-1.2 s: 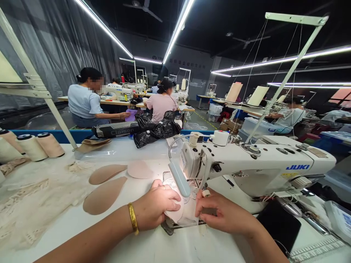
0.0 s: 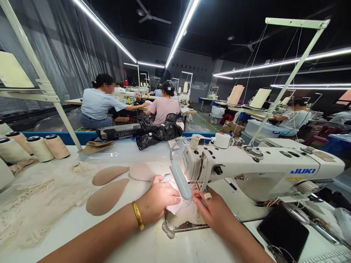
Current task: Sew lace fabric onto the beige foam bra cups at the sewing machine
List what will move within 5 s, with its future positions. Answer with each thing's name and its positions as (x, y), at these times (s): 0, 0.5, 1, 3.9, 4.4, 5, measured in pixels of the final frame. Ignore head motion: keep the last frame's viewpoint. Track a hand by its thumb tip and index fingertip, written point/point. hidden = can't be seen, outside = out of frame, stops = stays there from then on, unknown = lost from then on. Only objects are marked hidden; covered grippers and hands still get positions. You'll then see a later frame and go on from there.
lace-covered pale pink bra cup: (177, 199) (177, 199) (180, 204) (171, 181) stops
left hand: (168, 204)/(179, 206) (169, 206)/(180, 207) (171, 211)/(182, 205) (116, 251)/(107, 259) (116, 224)/(119, 207) (104, 192)/(115, 185)
right hand: (196, 196)/(194, 205) (197, 197)/(192, 201) (197, 199)/(192, 198) (158, 246)/(167, 250) (162, 219)/(168, 233) (165, 216)/(169, 229)

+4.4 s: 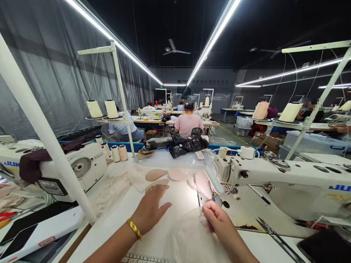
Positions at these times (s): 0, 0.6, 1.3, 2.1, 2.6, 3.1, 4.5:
cream lace piece: (191, 237) (193, 240) (192, 235) (193, 238) (192, 242) (196, 256) (180, 193)
beige foam bra cup: (156, 175) (156, 175) (156, 175) (175, 198) (194, 222) hidden hidden
beige foam bra cup: (158, 186) (159, 184) (160, 186) (166, 193) stops
left hand: (170, 203)/(170, 193) (162, 180)/(165, 178) (162, 180)/(163, 181) unknown
right hand: (202, 203)/(206, 217) (204, 202)/(207, 215) (203, 205)/(206, 219) (204, 204)/(206, 214) (203, 218)/(201, 219) outside (222, 216)/(215, 220)

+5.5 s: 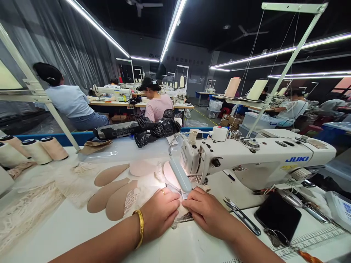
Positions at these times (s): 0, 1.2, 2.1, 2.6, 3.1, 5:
cream lace piece: (140, 197) (147, 188) (153, 257) (155, 259) (162, 244) (186, 217)
beige foam bra cup: hidden hidden (163, 261) (164, 261) (172, 253) (186, 203)
left hand: (177, 209)/(181, 212) (175, 195)/(178, 195) (147, 229)/(154, 224) (150, 230)/(157, 225) (163, 262)/(175, 245) (171, 212)/(174, 215)
right hand: (193, 207)/(184, 210) (194, 198)/(185, 200) unknown

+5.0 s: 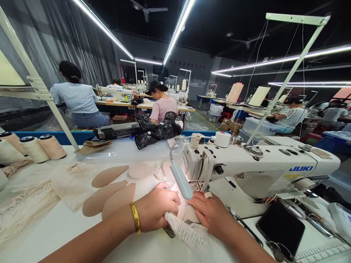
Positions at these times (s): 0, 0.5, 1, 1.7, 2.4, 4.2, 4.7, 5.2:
cream lace piece: (185, 225) (182, 224) (185, 219) (186, 212) (179, 203) (182, 207) stops
beige foam bra cup: (185, 210) (179, 199) (180, 202) (179, 196) (178, 201) (182, 206) (182, 208) (183, 209)
left hand: (170, 219)/(172, 222) (160, 213)/(165, 219) (173, 204)/(171, 215) (175, 214)/(175, 216) (167, 226)/(175, 220) unknown
right hand: (199, 206)/(188, 208) (194, 216)/(191, 227) unknown

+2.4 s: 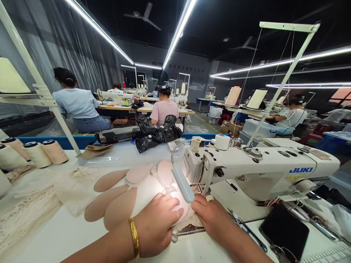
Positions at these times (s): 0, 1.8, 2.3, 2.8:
beige foam bra cup: (180, 205) (184, 209) (184, 211) (185, 212)
right hand: (202, 209)/(194, 213) (203, 207)/(186, 201) (205, 200)/(194, 200) (203, 199)/(195, 200)

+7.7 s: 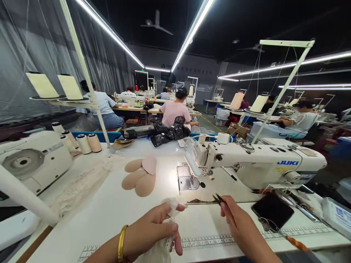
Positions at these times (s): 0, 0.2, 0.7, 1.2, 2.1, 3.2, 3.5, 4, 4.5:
beige foam bra cup: (145, 184) (145, 184) (145, 184) (145, 184) (145, 184) (147, 179) (169, 199) (175, 213) (176, 190)
black thread snips: (222, 203) (190, 218) (224, 196) (228, 192) stops
cream lace piece: (163, 237) (167, 238) (160, 194) (121, 189) stops
cream lace piece: hidden hidden hidden (172, 212) (178, 221) (177, 206) (183, 211) (175, 226) (176, 184)
left hand: (184, 221)/(184, 212) (191, 226)/(190, 211) (139, 186)/(147, 171) (173, 194)/(168, 211) (177, 207)/(175, 210) (148, 185)/(152, 181) (171, 188)/(169, 193) (185, 215)/(194, 193) (170, 199)/(168, 201)
right hand: (223, 205)/(219, 205) (191, 218)/(191, 224) (224, 199)/(221, 194) (183, 209)/(181, 201) (192, 190)/(189, 200) (192, 186)/(188, 193) (198, 184)/(193, 189) (188, 206)/(184, 198) (191, 191)/(187, 198)

